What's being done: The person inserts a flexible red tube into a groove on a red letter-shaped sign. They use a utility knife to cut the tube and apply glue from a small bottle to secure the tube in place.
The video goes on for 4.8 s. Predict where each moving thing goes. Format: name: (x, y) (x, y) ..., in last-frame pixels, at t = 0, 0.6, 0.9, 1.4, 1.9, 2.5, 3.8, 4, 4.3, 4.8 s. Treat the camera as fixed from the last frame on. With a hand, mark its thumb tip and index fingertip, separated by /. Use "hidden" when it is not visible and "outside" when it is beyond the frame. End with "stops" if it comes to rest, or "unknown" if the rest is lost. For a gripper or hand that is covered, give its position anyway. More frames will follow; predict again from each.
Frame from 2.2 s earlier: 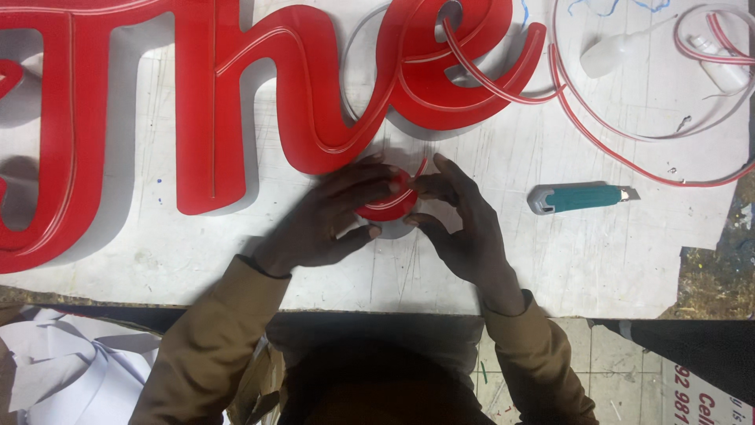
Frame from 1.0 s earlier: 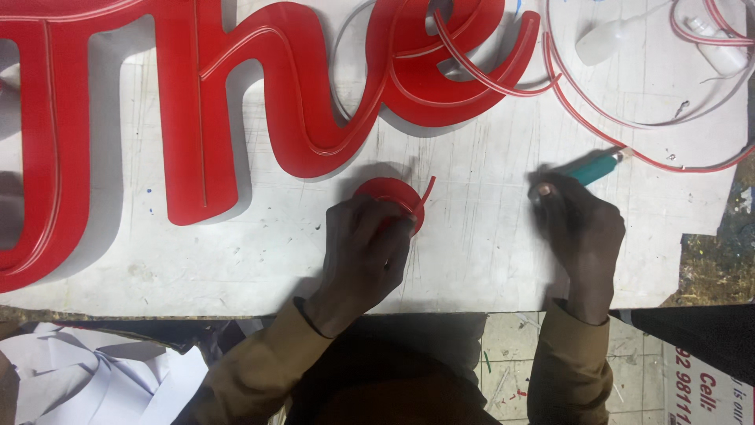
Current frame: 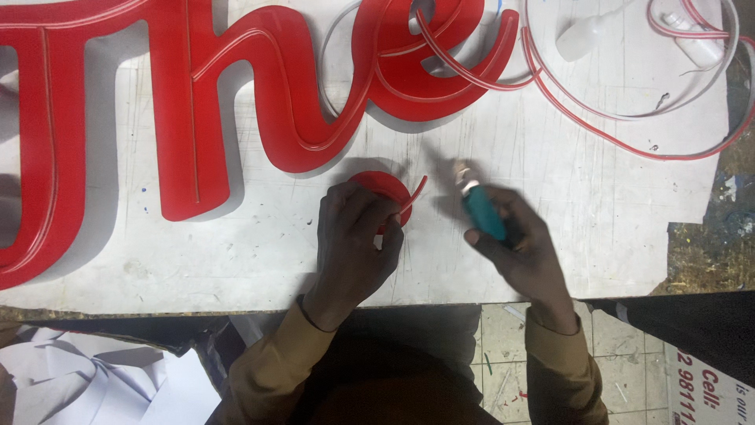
teal utility knife: (481, 210) (435, 240) (431, 244) stops
right hand: (473, 234)/(478, 196) (438, 261)/(427, 217) (436, 261)/(423, 218) (432, 259)/(421, 217) (433, 257)/(421, 215) (432, 260)/(419, 220) (436, 277)/(424, 233) (434, 278)/(425, 232) (432, 268)/(422, 224) (432, 276)/(423, 230)

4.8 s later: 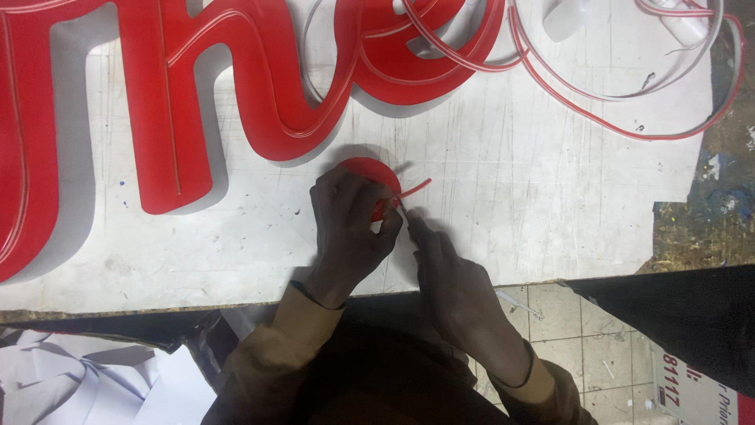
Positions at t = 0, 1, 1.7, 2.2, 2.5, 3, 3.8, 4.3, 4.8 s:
teal utility knife: (415, 229) (417, 226) (417, 226) (447, 221) (469, 174) stops
short red flexible tube: (394, 199) (390, 197) (387, 202) (382, 206) (382, 202) (369, 174) (413, 172) (421, 171) (412, 158)
tiny red tube piece: hidden hidden hidden (415, 191) (415, 191) (415, 191) (420, 249) (416, 252) (412, 245)
left hand: (388, 204)/(388, 197) (387, 205)/(386, 197) (385, 205)/(388, 199) (382, 205)/(387, 203) (381, 205)/(383, 206) (366, 222)/(374, 220) (408, 246)/(408, 267) (404, 270)/(401, 306) (395, 263)/(394, 294)
right hand: (422, 262)/(412, 216) (450, 263)/(415, 211) (433, 252)/(419, 217) (453, 239)/(435, 197) (465, 195)/(475, 148) (410, 238)/(404, 214) (431, 254)/(435, 264) (423, 269)/(441, 282) (425, 251)/(434, 272)

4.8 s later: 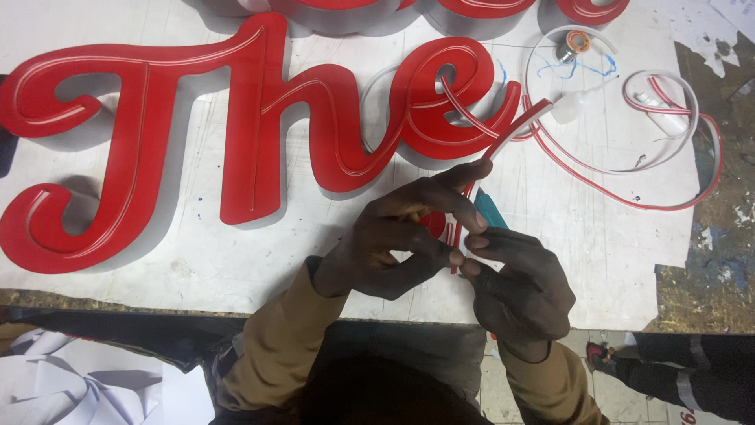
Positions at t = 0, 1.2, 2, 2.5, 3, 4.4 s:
short red flexible tube: (478, 171) (403, 165) (403, 165) (403, 165) (403, 165) (393, 168)
tiny red tube piece: (457, 251) (451, 187) (448, 134) (464, 128) (473, 122) hidden
medium red flexible tube: (477, 125) (477, 125) (477, 125) (477, 125) (477, 125) (462, 117)
red and white flexible strip: hidden hidden outside (490, 128) (452, 130) (484, 31)
left hand: (452, 252)/(454, 270) (373, 125)/(386, 113) (382, 38)/(377, 8) (451, 139)/(468, 136) (442, 107)/(448, 106) (414, 135)/(416, 127)
right hand: (467, 257)/(474, 273) (455, 186)/(442, 178) (445, 153)/(446, 126) (458, 137)/(480, 98) (465, 129)/(464, 125) (472, 104)/(470, 124)

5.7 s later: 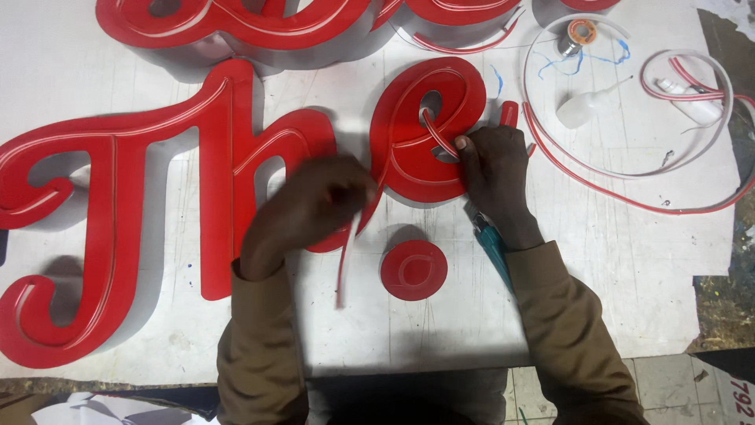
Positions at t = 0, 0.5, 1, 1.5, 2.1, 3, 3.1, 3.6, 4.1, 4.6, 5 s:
teal utility knife: (491, 246) (491, 246) (491, 246) (478, 226) (556, 202) (573, 225) stops
small white glue bottle: (579, 109) (579, 109) (579, 109) (579, 109) (579, 109) (519, 124) (493, 137) (457, 162) (449, 175) (439, 180) (436, 181)
short red flexible tube: (347, 257) (361, 234) hidden hidden hidden hidden hidden hidden hidden hidden hidden
medium red flexible tube: (454, 152) (453, 173) (433, 171) (366, 135) (366, 181) (327, 240) (316, 241) (360, 221) (342, 240) (339, 240) (338, 235)
left hand: (362, 199)/(376, 191) (389, 167)/(391, 162) (404, 170)/(402, 160) (338, 132)/(343, 123) (370, 156)/(379, 148) (359, 160)/(372, 136) (360, 159)/(371, 138) (356, 155)/(370, 140) (359, 159)/(372, 143) (364, 160)/(375, 150) (363, 161)/(376, 152)
right hand: (457, 140)/(462, 156) (432, 164)/(436, 157) (439, 185)/(443, 170) (467, 217)/(475, 211) (525, 209)/(575, 153) (494, 125)/(529, 97) (471, 144)/(498, 119) (437, 173)/(450, 151) (432, 179)/(441, 160) (414, 187)/(428, 163) (413, 187)/(427, 166)

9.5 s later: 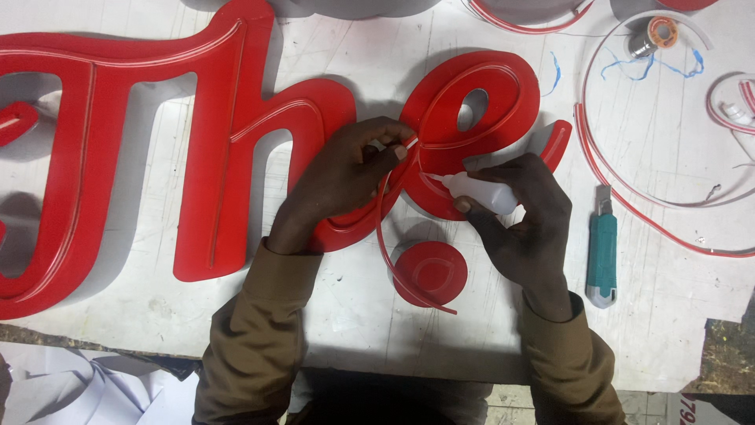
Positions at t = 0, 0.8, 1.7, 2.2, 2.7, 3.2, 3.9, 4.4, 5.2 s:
small white glue bottle: (481, 192) (488, 193) (510, 194) (519, 192) (539, 187) (553, 186) (575, 182) (597, 176) (609, 171)
right hand: (455, 194)/(472, 171) (459, 194)/(477, 171) (478, 189)/(492, 175) (496, 186)/(507, 179) (512, 185)/(528, 181) (526, 182)/(545, 183) (546, 168)/(559, 182) (572, 160)/(581, 181) (587, 154)/(594, 173)

